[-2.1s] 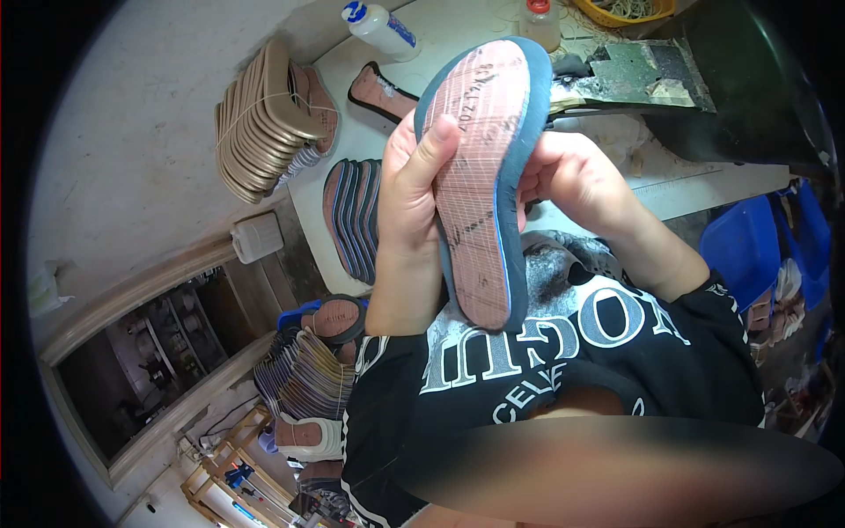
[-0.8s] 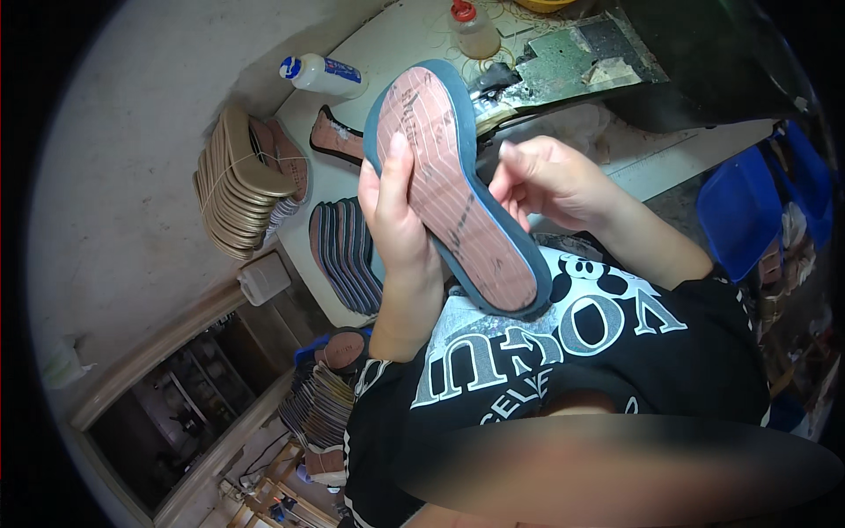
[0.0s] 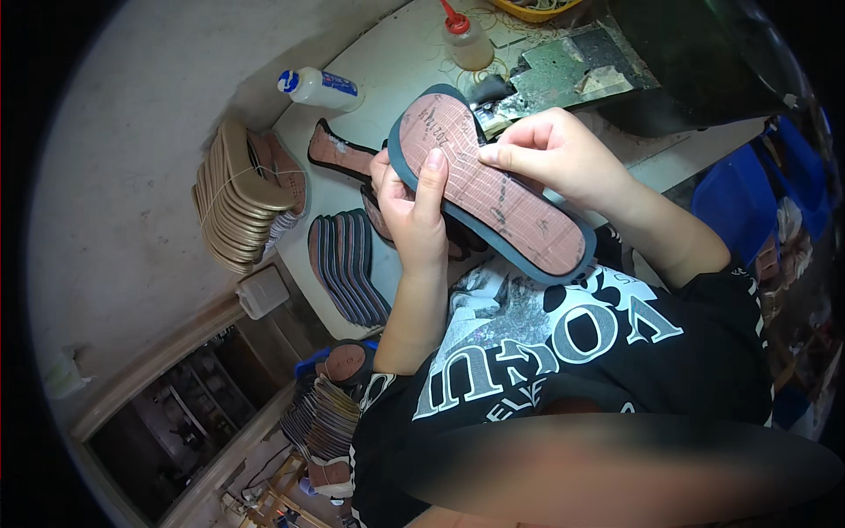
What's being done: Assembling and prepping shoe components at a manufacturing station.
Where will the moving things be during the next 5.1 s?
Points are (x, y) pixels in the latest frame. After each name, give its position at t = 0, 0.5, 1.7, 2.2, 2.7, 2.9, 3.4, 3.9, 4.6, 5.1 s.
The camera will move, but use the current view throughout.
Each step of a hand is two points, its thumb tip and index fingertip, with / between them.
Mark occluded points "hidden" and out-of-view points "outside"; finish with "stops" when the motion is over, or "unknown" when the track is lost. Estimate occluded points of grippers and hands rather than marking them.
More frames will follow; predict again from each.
pink insole with black folded edge: (486, 187) (482, 160) (472, 141) (449, 130) (429, 143) (423, 149) (417, 192) (498, 212) (461, 147) (455, 141)
left hand: (433, 155)/(428, 142) (428, 117)/(427, 114) (418, 95)/(424, 97) (453, 123)/(443, 73) (453, 135)/(427, 116) (446, 128)/(427, 121) (451, 136)/(431, 156) (476, 129)/(467, 175) (450, 118)/(442, 118) (446, 113)/(394, 88)
right hand: (486, 158)/(488, 176) (518, 138)/(506, 161) (517, 185)/(506, 212) (485, 146)/(466, 173) (478, 148)/(454, 160) (476, 143)/(451, 159) (476, 121)/(456, 151) (488, 142)/(484, 162) (481, 167)/(464, 168) (477, 186)/(465, 199)

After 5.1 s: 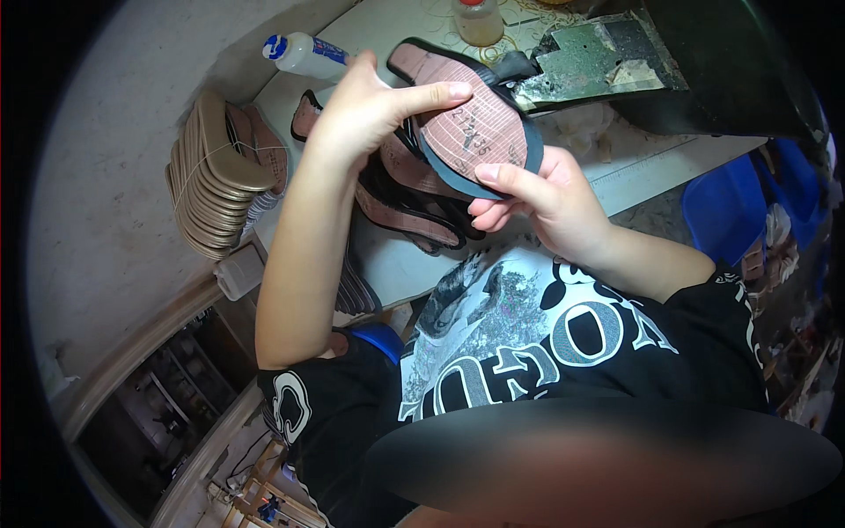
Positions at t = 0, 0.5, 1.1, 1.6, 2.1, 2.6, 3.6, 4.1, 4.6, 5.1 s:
pink insole with black folded edge: (462, 119) (440, 115) (454, 169) (484, 151) (450, 141) (436, 172) hidden hidden hidden (435, 180)
pink insole with black folded edge: (309, 242) (309, 242) (309, 242) (309, 242) (309, 242) (305, 252) (413, 235) (462, 229) (483, 185) (506, 141)
left hand: (455, 87)/(393, 58) (447, 100)/(419, 78) (470, 112)/(431, 146) (479, 136)/(439, 170) (377, 101)/(396, 139) (337, 249)/(305, 254) (339, 204)/(389, 142) (425, 169)/(443, 141) (420, 116)/(418, 102) (432, 72)/(434, 72)
right hand: (488, 171)/(470, 183) (497, 109)/(465, 136) (488, 160)/(478, 149) (523, 190)/(509, 186) (513, 197)/(519, 217) (490, 235)/(494, 199) (469, 244)/(445, 213) (484, 243)/(460, 222) (496, 134)/(492, 170) (544, 204)/(534, 223)

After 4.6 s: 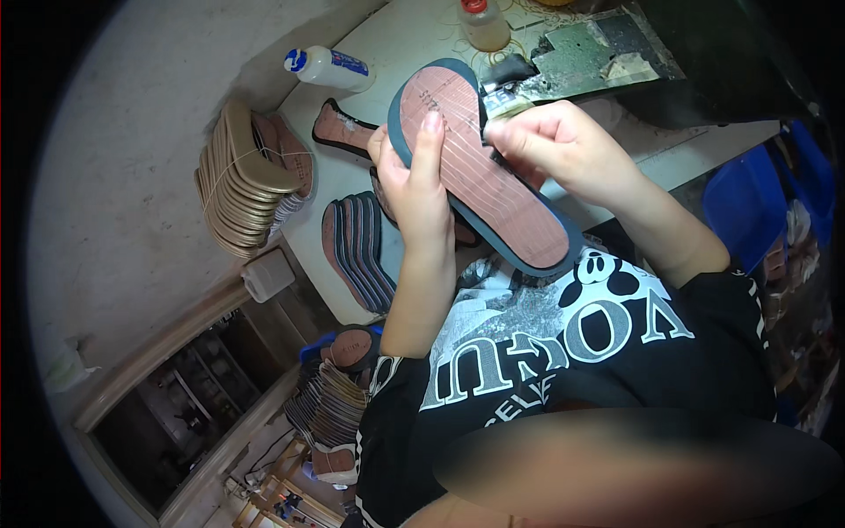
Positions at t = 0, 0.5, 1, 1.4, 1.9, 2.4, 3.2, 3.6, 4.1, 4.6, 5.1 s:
pink insole with black folded edge: (478, 174) (497, 138) (473, 111) (448, 105) (435, 142) (458, 195) (485, 165) (473, 195) (502, 240) (515, 241) (540, 247)
left hand: (430, 119)/(429, 107) (439, 79)/(442, 79) (409, 49)/(412, 64) (466, 113)/(447, 83) (465, 108)/(443, 120) (474, 109)/(465, 143) (444, 105)/(449, 118) (436, 146)/(390, 104) (466, 185)/(422, 150) (477, 177)/(453, 140) (518, 196)/(497, 153)
right hand: (495, 131)/(496, 166) (546, 195)/(541, 216) (513, 148)/(496, 187) (498, 114)/(475, 153) (495, 97)/(469, 135) (497, 123)/(486, 146) (507, 242)/(497, 228) (506, 167)/(514, 158) (522, 187)/(521, 176) (509, 170)/(513, 151) (529, 172)/(530, 160)

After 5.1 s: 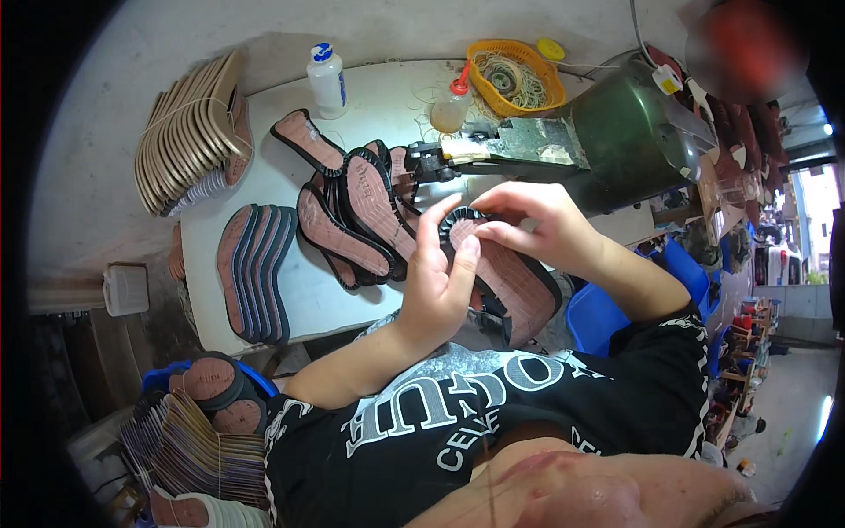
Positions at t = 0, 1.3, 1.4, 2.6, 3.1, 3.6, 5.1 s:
pink insole with black folded edge: (504, 275) (474, 267) (476, 269) (422, 214) (480, 200) (455, 170) (447, 289)
left hand: (472, 242)/(459, 205) (451, 293)/(429, 239) (452, 291)/(429, 238) (450, 145)/(423, 164) (464, 142)/(433, 172) (441, 109)/(421, 128) (452, 286)/(447, 254)
right hand: (487, 224)/(488, 216) (469, 238)/(468, 213) (471, 238)/(470, 215) (450, 196)/(420, 210) (496, 262)/(466, 250) (468, 200)/(450, 206) (482, 264)/(475, 244)

